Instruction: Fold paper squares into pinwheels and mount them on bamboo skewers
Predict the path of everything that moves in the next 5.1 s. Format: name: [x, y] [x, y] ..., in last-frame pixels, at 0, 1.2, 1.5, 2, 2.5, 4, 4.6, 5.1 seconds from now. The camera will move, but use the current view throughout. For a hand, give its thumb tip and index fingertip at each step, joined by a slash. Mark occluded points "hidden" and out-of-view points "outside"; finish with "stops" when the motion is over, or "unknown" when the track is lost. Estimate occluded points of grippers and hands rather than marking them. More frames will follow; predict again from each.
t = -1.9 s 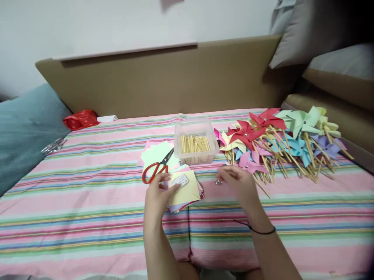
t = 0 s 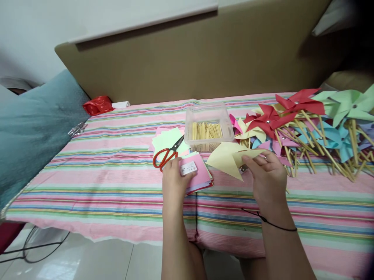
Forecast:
yellow paper square with diagonal cuts: [231, 156] [239, 170] [241, 172] [234, 168] [234, 169] [226, 165] [229, 165] [230, 166]
left hand: [190, 170]/[183, 160] [229, 167]/[218, 163] [233, 169]/[222, 157] [227, 164]/[215, 156] [229, 166]/[217, 159] [221, 161]/[203, 155] [224, 162]/[211, 154] [227, 162]/[214, 156]
right hand: [243, 156]/[253, 153] [258, 152]/[250, 149] [243, 165]/[242, 165] [245, 168]/[245, 168] [246, 167]/[245, 169] [238, 171]/[232, 159] [233, 164]/[234, 166] [228, 164]/[231, 166]

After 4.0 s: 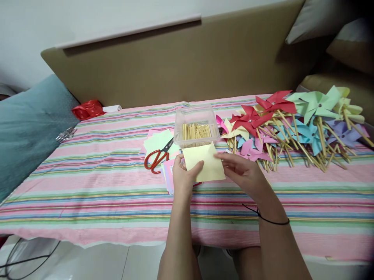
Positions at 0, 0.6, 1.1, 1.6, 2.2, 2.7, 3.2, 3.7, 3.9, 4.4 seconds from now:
yellow paper square with diagonal cuts: [205, 163] [207, 162] [209, 163] [210, 163] [207, 160] [208, 162] [209, 176] [213, 174] stops
left hand: [206, 160]/[190, 155] [208, 160]/[197, 154] [210, 160]/[200, 156] [211, 162]/[199, 156] [208, 161]/[194, 155] [196, 154]/[190, 153] [206, 163]/[193, 153] [208, 165]/[206, 157] [207, 164]/[207, 159] [208, 167]/[215, 169]
right hand: [220, 168]/[214, 158] [216, 162]/[217, 163] [212, 163]/[215, 164] [212, 163]/[216, 163] [208, 159]/[222, 143] [210, 160]/[224, 143] [210, 173]/[218, 150] [213, 168]/[222, 149] [212, 172]/[219, 152] [214, 168]/[221, 150]

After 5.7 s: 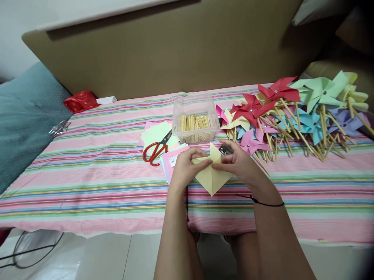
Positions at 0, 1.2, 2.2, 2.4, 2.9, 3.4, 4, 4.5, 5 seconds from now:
yellow paper square with diagonal cuts: [212, 168] [212, 162] [209, 157] [209, 157] [210, 158] [209, 158] [214, 153] stops
left hand: [214, 162]/[206, 159] [208, 152]/[198, 146] [209, 152]/[189, 144] [210, 151]/[189, 143] [210, 152]/[187, 139] [211, 152]/[188, 140] [202, 150]/[184, 139] [209, 150]/[199, 143] [211, 152]/[205, 147]
right hand: [212, 165]/[218, 142] [212, 157]/[221, 140] [210, 153]/[223, 134] [210, 152]/[224, 135] [210, 154]/[223, 137] [210, 154]/[222, 137] [216, 149]/[229, 138] stops

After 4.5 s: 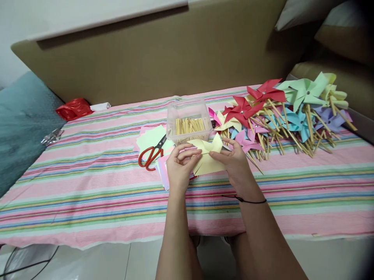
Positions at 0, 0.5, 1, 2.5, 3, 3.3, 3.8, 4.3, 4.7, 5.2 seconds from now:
left hand: [203, 154]/[192, 147] [204, 155]/[199, 150] [204, 151]/[196, 149] [204, 152]/[196, 151] [201, 147]/[196, 151] [200, 147]/[201, 148] [209, 153]/[201, 154] [212, 161]/[202, 155] [205, 150]/[199, 154] [206, 150]/[197, 157]

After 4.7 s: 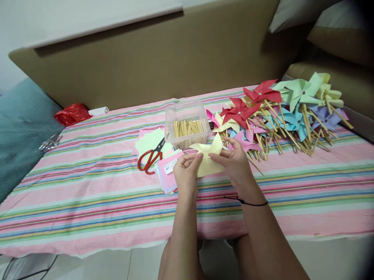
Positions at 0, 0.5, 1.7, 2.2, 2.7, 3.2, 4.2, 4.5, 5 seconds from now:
yellow paper square with diagonal cuts: [207, 156] [207, 155] [208, 156] [208, 160] [192, 154] [189, 153] [195, 150] [198, 150] [201, 151]
left hand: [204, 152]/[198, 157] [205, 152]/[196, 159] [206, 152]/[187, 153] [209, 158]/[191, 155] [188, 152]/[173, 157] [187, 152]/[173, 159] [196, 150]/[182, 158] [199, 152]/[181, 158] [201, 151]/[184, 157]
right hand: [209, 153]/[222, 139] [207, 153]/[221, 140] [208, 154]/[222, 138] [209, 158]/[220, 140] [217, 147]/[220, 134] [197, 162]/[197, 160] [200, 154]/[202, 153] [200, 153]/[203, 153] [204, 152]/[221, 150]

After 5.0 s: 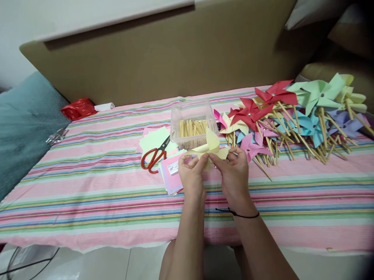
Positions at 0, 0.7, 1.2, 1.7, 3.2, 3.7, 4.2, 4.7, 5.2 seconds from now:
yellow paper square with diagonal cuts: [209, 152] [212, 153] [215, 166] [199, 158] [192, 155] [192, 155] [199, 155] stops
silver thumbtack: hidden hidden hidden hidden [220, 154] [217, 156] [201, 162] [204, 161] [204, 161]
left hand: [208, 153]/[189, 158] [210, 152]/[192, 151] [218, 166]/[201, 155] [198, 157]/[178, 154] [188, 155]/[169, 155] [189, 155]/[169, 155] [198, 157]/[178, 153] [202, 158]/[180, 152] [202, 158]/[181, 153]
right hand: [211, 154]/[229, 152] [214, 154]/[238, 143] [216, 168]/[228, 145] [225, 155]/[232, 147] [222, 150]/[222, 154] [219, 152]/[217, 154] [202, 160]/[204, 162] [204, 160]/[206, 160] [206, 160]/[205, 160]

